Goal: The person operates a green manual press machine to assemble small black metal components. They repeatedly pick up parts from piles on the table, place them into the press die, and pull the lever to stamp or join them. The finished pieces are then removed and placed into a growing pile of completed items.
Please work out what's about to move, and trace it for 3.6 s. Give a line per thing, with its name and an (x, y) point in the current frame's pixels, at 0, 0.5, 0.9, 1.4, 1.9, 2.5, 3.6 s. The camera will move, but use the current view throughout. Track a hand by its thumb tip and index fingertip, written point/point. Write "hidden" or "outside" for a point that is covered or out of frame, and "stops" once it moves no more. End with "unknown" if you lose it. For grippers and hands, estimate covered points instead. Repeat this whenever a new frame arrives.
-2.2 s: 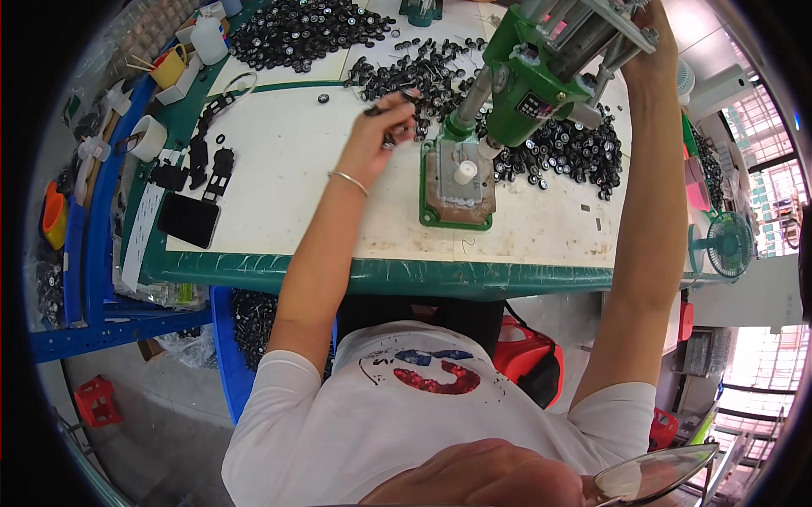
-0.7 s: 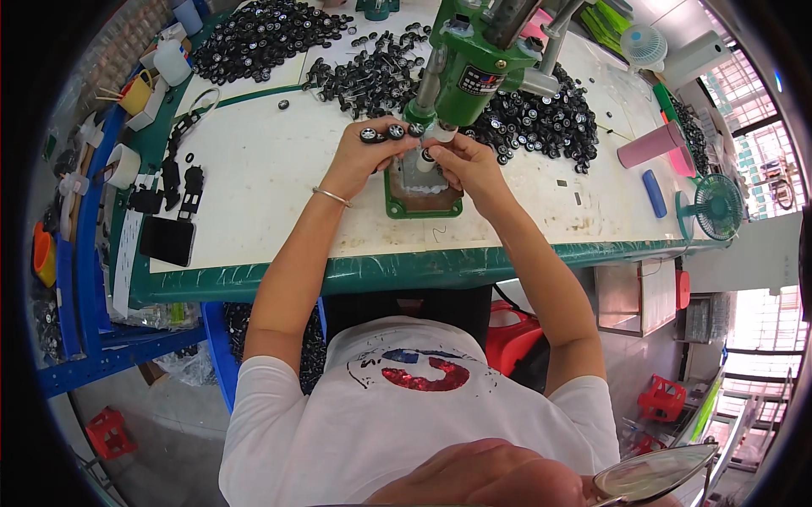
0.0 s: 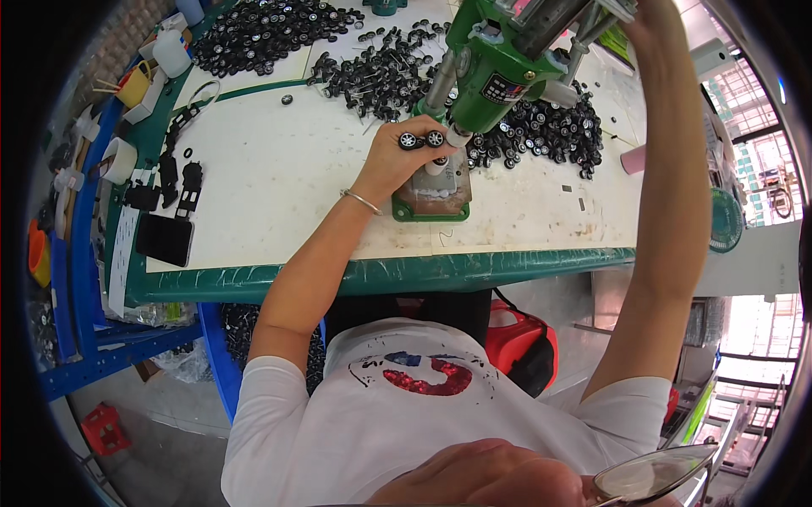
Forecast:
metal press lever with red grip: (584, 41) (595, 45) (608, 51) (636, 66) (588, 42) (576, 52) (576, 52)
handful of black wheels on axles: (421, 139) (418, 142) (413, 145) (424, 140) (367, 111) (359, 115) (384, 130)
left hand: (454, 153)/(450, 141) (449, 155)/(442, 148) (444, 158)/(440, 147) (453, 155)/(450, 136) (392, 111)/(387, 106) (371, 120)/(361, 116) (418, 135)/(414, 130)

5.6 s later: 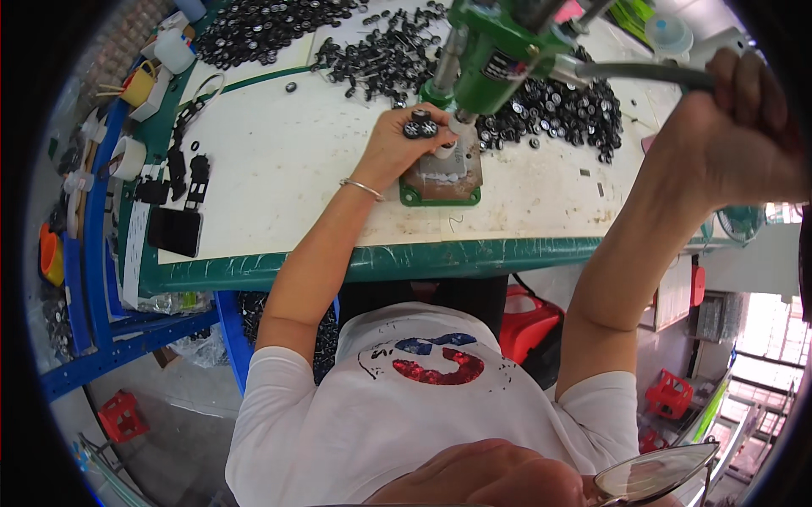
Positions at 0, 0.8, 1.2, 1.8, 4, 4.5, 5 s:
metal press lever with red grip: (660, 74) (602, 20) (580, 22) (580, 22) hidden hidden (658, 71)
handful of black wheels on axles: (420, 125) (347, 92) (342, 84) (342, 93) (418, 118) (422, 118) (425, 122)
small black wheel: hidden hidden (535, 141) (473, 131) (446, 143) (446, 143) hidden
left hand: (454, 138)/(450, 127) (369, 86)/(363, 90) (360, 95)/(341, 99) (374, 92)/(370, 86) (458, 134)/(450, 122) stops

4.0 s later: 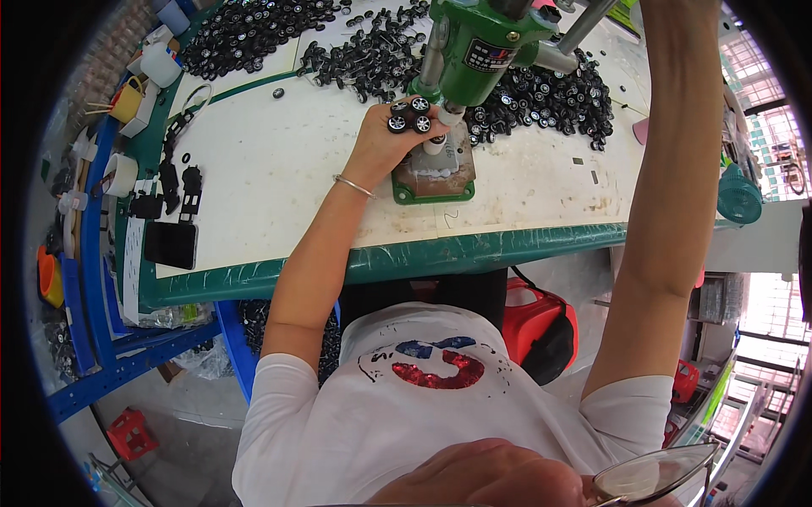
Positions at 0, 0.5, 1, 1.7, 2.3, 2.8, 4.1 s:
metal press lever with red grip: hidden hidden (650, 55) (583, 14) (576, 4) stops
handful of black wheels on axles: (410, 115) (414, 116) (417, 120) (352, 104) (252, 330) hidden hidden
small heap of black wheel-and-axle parts: hidden hidden hidden hidden hidden (337, 62) (347, 133)
left hand: (451, 130)/(442, 118) (449, 132)/(441, 118) (450, 133)/(443, 122) (369, 92)/(376, 86) (263, 340)/(254, 320) (291, 77)/(286, 70) (369, 176)/(366, 159)

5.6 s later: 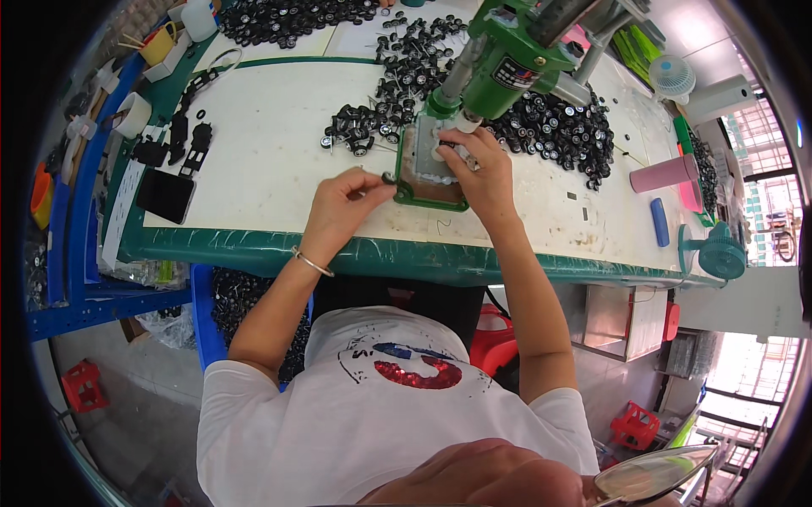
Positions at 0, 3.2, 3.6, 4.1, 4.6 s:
handful of black wheels on axles: (386, 179) (431, 120) (334, 163) (359, 148) (396, 129)
left hand: (387, 195)/(382, 188) (430, 111)/(432, 104) (349, 168)/(344, 157) (381, 157)/(373, 151) (418, 138)/(419, 128)

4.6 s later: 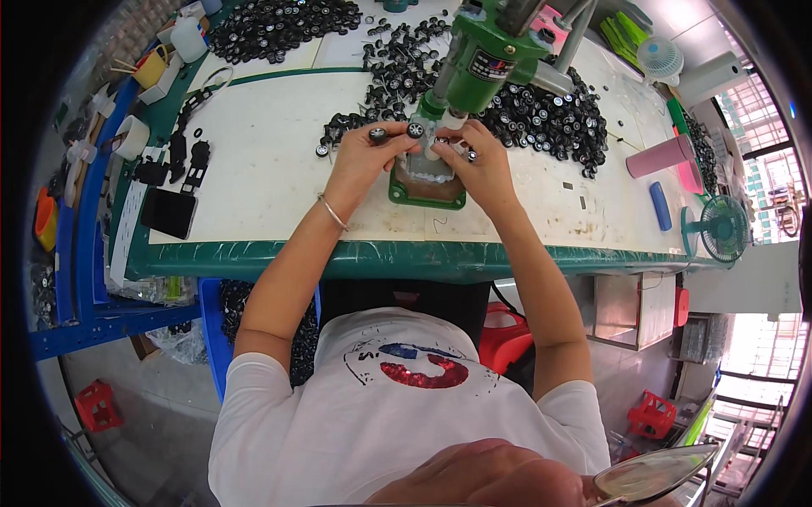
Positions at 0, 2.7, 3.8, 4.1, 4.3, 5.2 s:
metal press lever with red grip: (577, 32) (601, 39) (578, 39) stops
handful of black wheels on axles: (388, 133) (422, 131) (309, 152) (314, 145) (398, 131) (308, 144)
left hand: (410, 141)/(411, 131) (450, 135)/(454, 119) (324, 156)/(317, 145) (346, 141)/(342, 136) (431, 139)/(427, 141) (335, 148)/(324, 146)

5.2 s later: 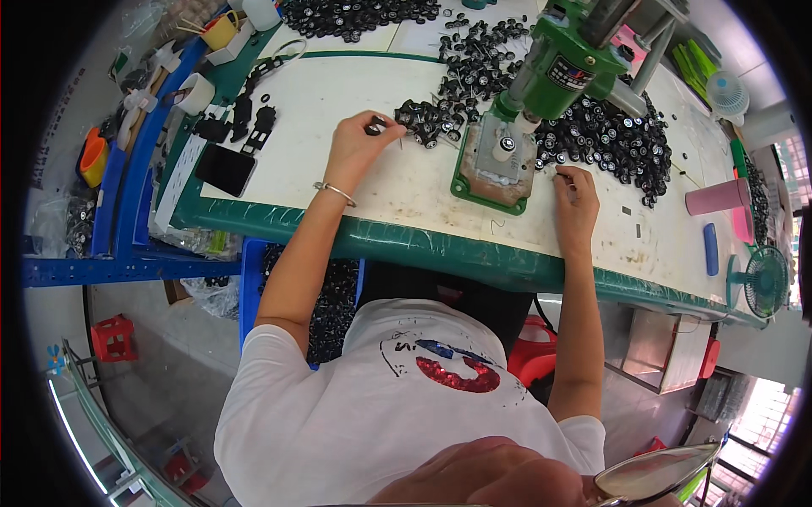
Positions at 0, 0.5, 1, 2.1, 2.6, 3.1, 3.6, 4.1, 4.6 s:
handful of black wheels on axles: (376, 125) (385, 125) (393, 116) (497, 130) (489, 132) (490, 116) (404, 126) (426, 121) (431, 119)
left hand: (403, 133)/(391, 130) (404, 134)/(384, 134) (417, 123)/(415, 117) (514, 143)/(512, 131) (511, 144)/(510, 129) (510, 129)/(507, 127) (418, 132)/(414, 127) (426, 132)/(415, 123) (431, 133)/(423, 121)
right hand: (560, 179)/(560, 171) (525, 154)/(533, 139) (507, 146)/(512, 128) unknown

